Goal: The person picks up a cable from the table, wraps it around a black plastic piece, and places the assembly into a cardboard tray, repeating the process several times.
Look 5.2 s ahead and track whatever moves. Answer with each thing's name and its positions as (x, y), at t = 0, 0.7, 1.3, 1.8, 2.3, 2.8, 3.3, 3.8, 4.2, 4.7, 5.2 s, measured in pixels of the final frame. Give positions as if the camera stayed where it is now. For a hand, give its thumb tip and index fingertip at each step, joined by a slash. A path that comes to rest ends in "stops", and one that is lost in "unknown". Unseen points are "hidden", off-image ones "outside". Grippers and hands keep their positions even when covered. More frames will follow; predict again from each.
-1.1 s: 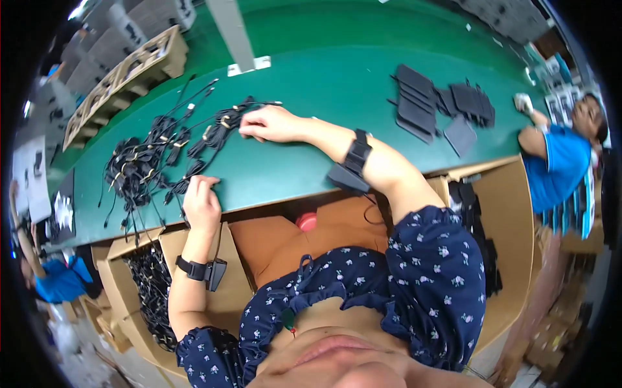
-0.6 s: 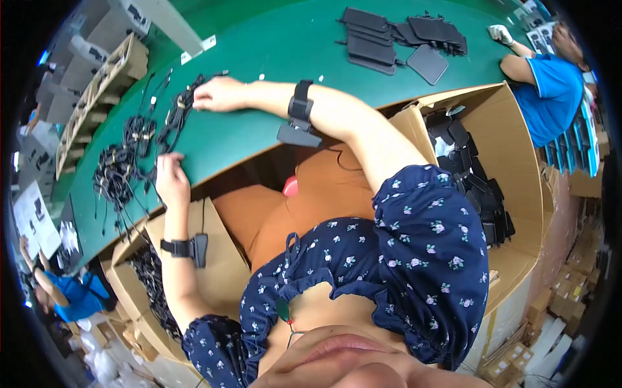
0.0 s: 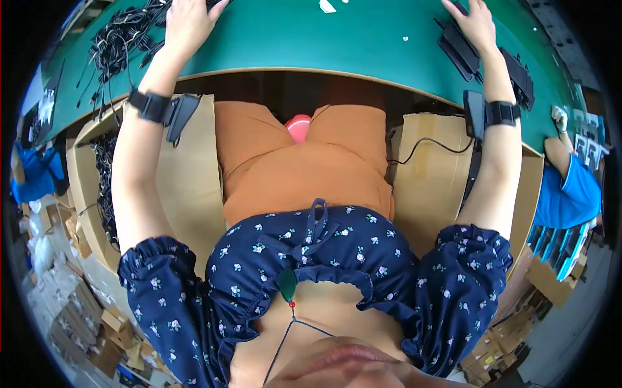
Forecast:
bundled black USB cable: hidden hidden outside (185, 15) (184, 24) (191, 21) (234, 12) (264, 11) stops
left hand: outside outside outside (178, 27)/(168, 21) (181, 34)/(172, 27) (189, 32)/(179, 23) (230, 23)/(225, 9) (269, 12)/(265, 8) stops
right hand: (452, 0)/outside (460, 18)/(472, 12) (465, 11)/(465, 5) (421, 3)/outside (407, 15)/(411, 8) (439, 25)/(443, 19) (454, 37)/(459, 30) stops

